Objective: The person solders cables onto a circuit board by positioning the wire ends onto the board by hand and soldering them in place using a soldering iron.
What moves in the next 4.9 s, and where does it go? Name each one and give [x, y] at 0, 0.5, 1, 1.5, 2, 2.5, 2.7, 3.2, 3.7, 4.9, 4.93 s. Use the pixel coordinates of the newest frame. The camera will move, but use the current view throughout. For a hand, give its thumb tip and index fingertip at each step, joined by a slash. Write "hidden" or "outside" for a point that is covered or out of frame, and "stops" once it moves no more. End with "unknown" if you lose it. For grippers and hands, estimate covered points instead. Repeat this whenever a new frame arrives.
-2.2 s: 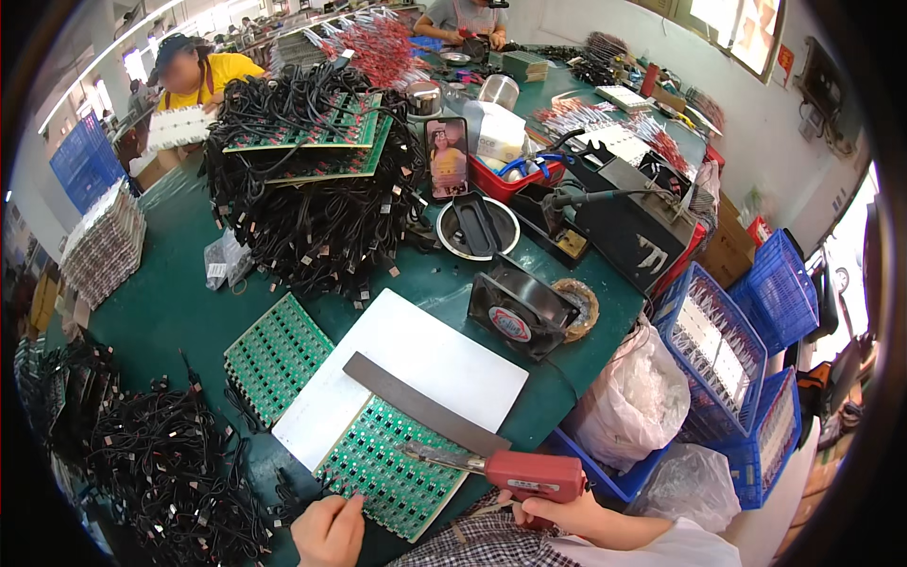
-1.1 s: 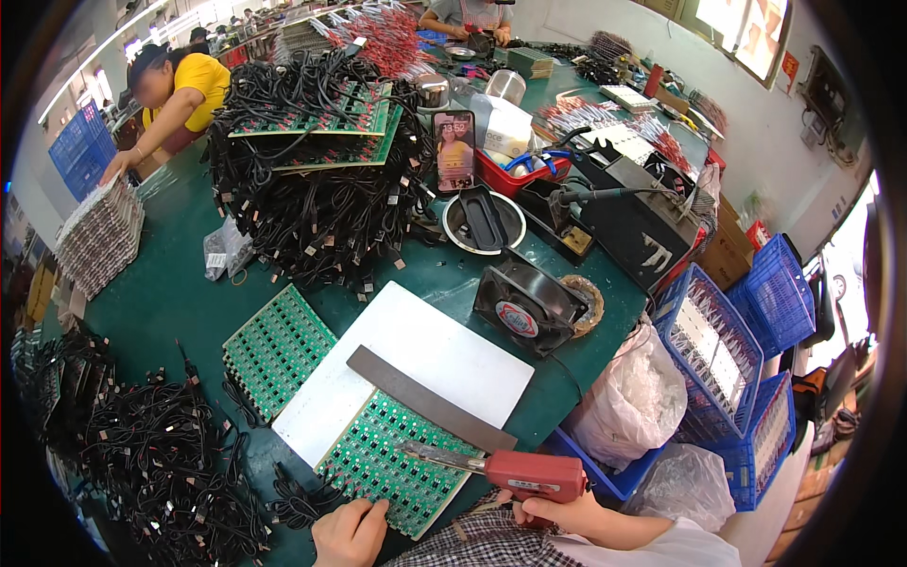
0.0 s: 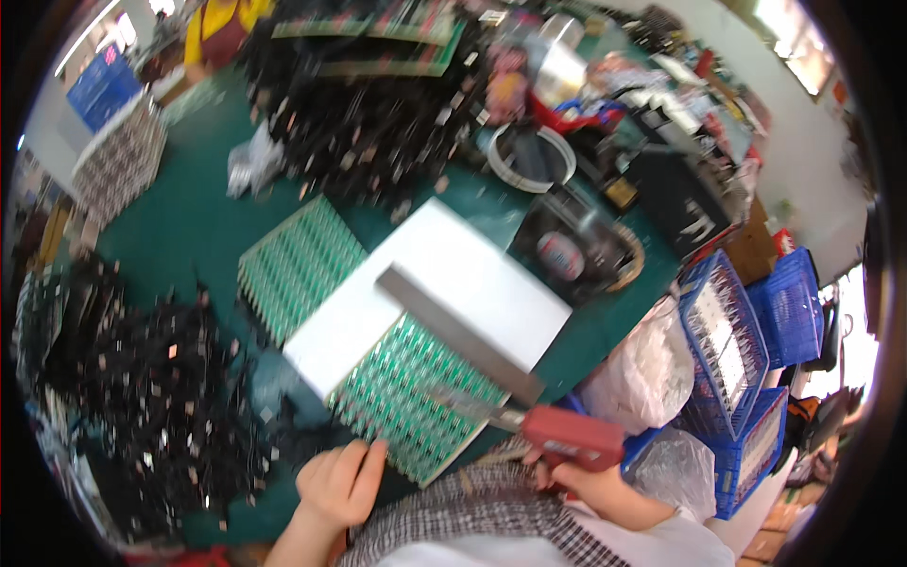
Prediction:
red soldering gun: [558, 432] [552, 463] [544, 462] [542, 465] [547, 466] [532, 473] [564, 468] [703, 348] [625, 437] [566, 466] [567, 466]
left hand: [368, 463]/[373, 444] [379, 464]/[385, 444] [380, 464]/[385, 437] [380, 465]/[385, 436] [379, 464]/[384, 437] [376, 465]/[382, 437] [379, 464]/[385, 435] [362, 461]/[369, 445] [384, 445]/[384, 437] stops
right hand: [543, 475]/[537, 422] [551, 501]/[529, 450] [536, 504]/[522, 444] [530, 510]/[521, 447] [533, 510]/[526, 445] [522, 514]/[517, 448] [544, 512]/[543, 448] [677, 374]/[677, 350] [609, 473]/[601, 428] [541, 519]/[541, 449] [546, 516]/[545, 445]

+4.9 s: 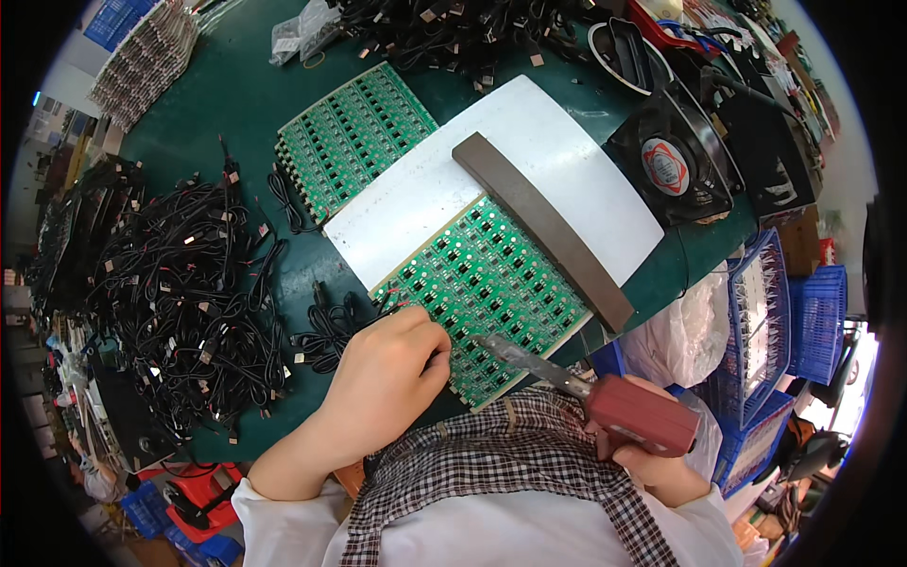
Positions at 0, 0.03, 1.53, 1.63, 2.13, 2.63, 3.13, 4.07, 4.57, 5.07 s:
red soldering gun: [628, 408] [629, 408] [601, 404] [607, 403] [645, 380] [656, 374] [661, 361] [637, 368] [641, 387] [640, 408]
coiled black USB cable: [286, 198] [286, 198] [286, 198] [286, 198] [286, 198] [278, 187] [272, 385] [483, 384] [424, 334] [377, 292]
left hand: [438, 357]/[437, 351] [438, 357]/[438, 350] [426, 360]/[434, 344] [426, 360]/[435, 344] [427, 364]/[436, 341] [317, 230]/[317, 212] [257, 321]/[258, 297] [537, 434]/[545, 427] [395, 478]/[415, 459] [433, 386]/[449, 360]
right hand: [588, 466]/[606, 384] [596, 463]/[609, 380] [579, 458]/[593, 368] [577, 463]/[589, 367] [628, 427]/[625, 359] [635, 422]/[626, 366] [608, 428]/[630, 334] [553, 424]/[618, 322] [559, 416]/[590, 354] [629, 462]/[628, 366]

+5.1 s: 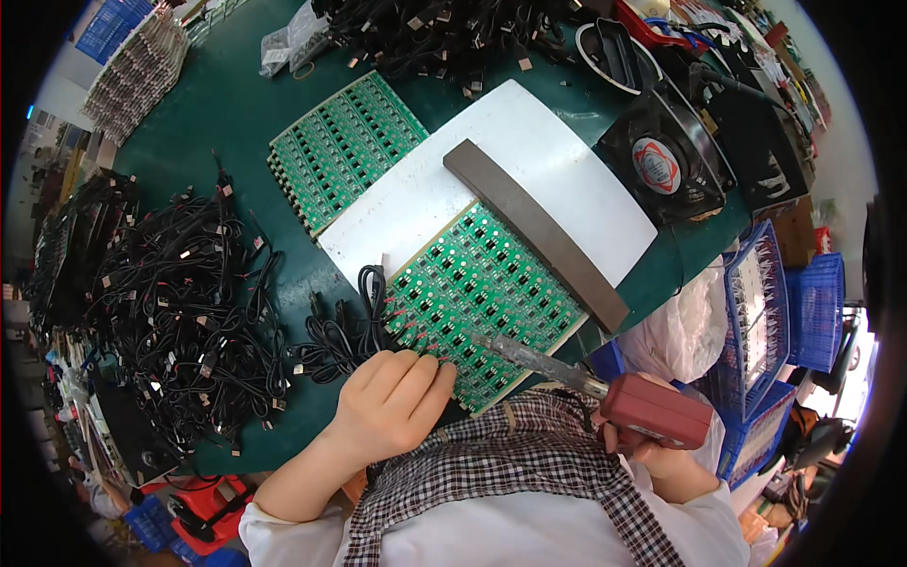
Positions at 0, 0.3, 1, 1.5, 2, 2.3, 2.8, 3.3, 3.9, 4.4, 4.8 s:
red soldering gun: [639, 407] [623, 410] [607, 419] [617, 410] [616, 416] [612, 420] [630, 400] [472, 400] [458, 357] [457, 347] [458, 343]
coiled black USB cable: [373, 302] [369, 304] [371, 302] [368, 306] [355, 347] [355, 348] hidden hidden hidden hidden hidden
left hand: [432, 393]/[447, 367] [429, 385]/[447, 368] [429, 379]/[444, 367] [426, 388]/[443, 370] [432, 396]/[449, 371] [433, 397]/[450, 372] [428, 405]/[447, 372] [505, 425]/[513, 399] [497, 423]/[489, 396] [497, 424]/[482, 403] [499, 420]/[476, 407]
right hand: [631, 461]/[626, 366] [600, 463]/[604, 383] [585, 465]/[591, 390] [595, 462]/[595, 388] [599, 463]/[600, 387] [591, 468]/[599, 391] [613, 454]/[602, 374] [562, 485]/[525, 433] [597, 68]/[616, 50] [608, 73]/[621, 48] [614, 70]/[621, 50]

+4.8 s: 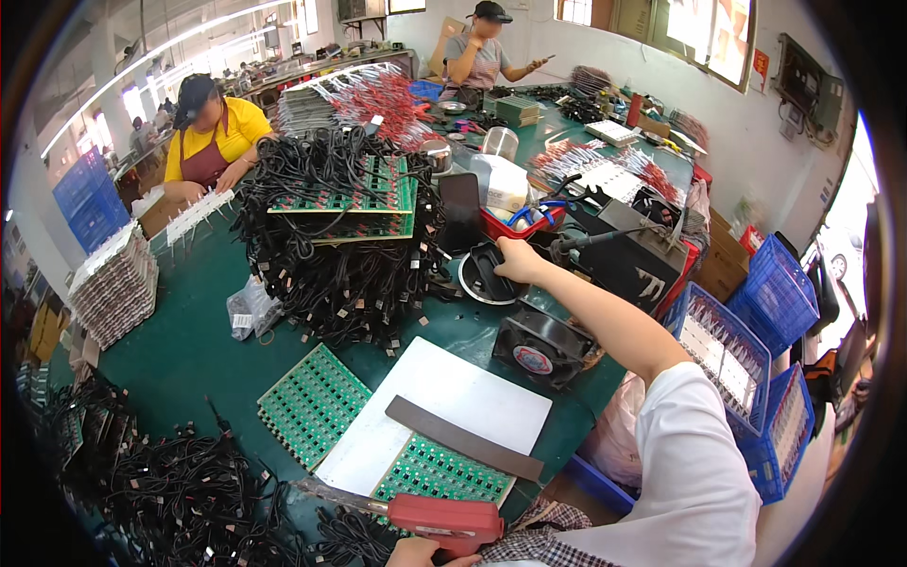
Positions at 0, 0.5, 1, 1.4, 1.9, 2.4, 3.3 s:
red soldering gun: [431, 519] [430, 518] [427, 517] [424, 507] [428, 474] [575, 492] [599, 465]
black plastic tray: [493, 269] [504, 209] [505, 205] [505, 210] [501, 223] stops
coiled black USB cable: hidden hidden hidden hidden hidden [270, 523] [270, 490]
left hand: [479, 558]/[460, 555] [476, 556]/[457, 550] [474, 557]/[458, 548] [471, 555]/[457, 541] [477, 541]/[466, 525] [491, 565]/[477, 549] [265, 459]/[254, 460]
right hand: [497, 272]/[498, 251] [514, 207]/[507, 197] [516, 197]/[514, 188] [524, 214]/[521, 192] outside/[567, 549] [590, 522]/[547, 472] [584, 507]/[577, 452]

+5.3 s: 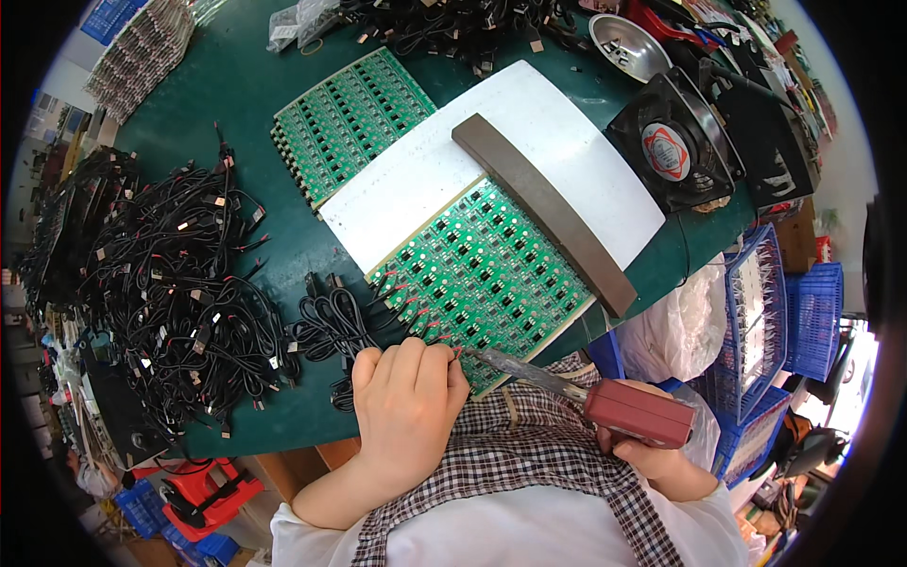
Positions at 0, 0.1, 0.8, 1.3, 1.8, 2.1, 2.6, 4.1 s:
red soldering gun: [624, 410] [620, 409] [641, 404] [628, 410] [603, 401] [618, 378] [618, 374] [625, 387]
left hand: [448, 366]/[446, 363] [449, 366]/[446, 363] [448, 368]/[452, 360] [442, 382]/[454, 360] [437, 382]/[449, 366] [440, 386]/[454, 365] [436, 391]/[447, 372] [436, 405]/[447, 377]
right hand: [601, 456]/[600, 386] [599, 457]/[599, 386] [634, 452]/[619, 378] [617, 455]/[604, 391] [589, 439]/[593, 386] [606, 420]/[600, 376] [611, 412]/[599, 379] [617, 425]/[597, 392]

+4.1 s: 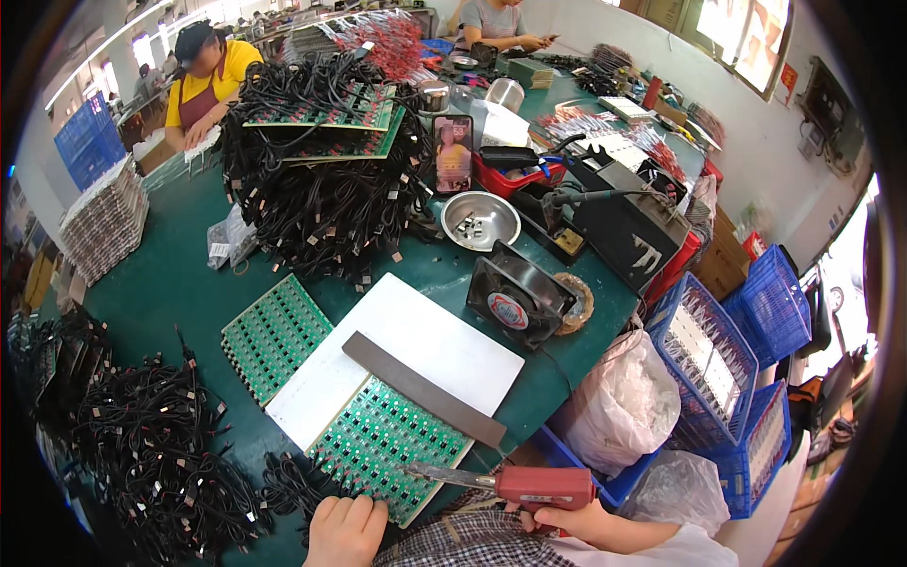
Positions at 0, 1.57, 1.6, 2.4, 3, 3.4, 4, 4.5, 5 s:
red soldering gun: [531, 486] [551, 500] [554, 499] [696, 351] [692, 365] [608, 416] [476, 472] [443, 479] [451, 466]
coiled black USB cable: hidden hidden hidden hidden [188, 354] [296, 502] [421, 488] [412, 500] [415, 516]
left hand: [377, 530]/[380, 509] [383, 525]/[392, 498] [385, 525]/[395, 498] [380, 502]/[359, 472] [204, 366]/[197, 363] [283, 430]/[295, 429] [405, 493]/[409, 489] [394, 508]/[402, 499] [396, 528]/[409, 520]
right hand: [531, 515]/[511, 497] [543, 537]/[528, 490] [546, 536]/[529, 492] [673, 367]/[680, 350] [674, 384]/[687, 359] [552, 471]/[603, 374] [425, 492]/[462, 440] [420, 501]/[438, 441] [431, 519]/[436, 433]

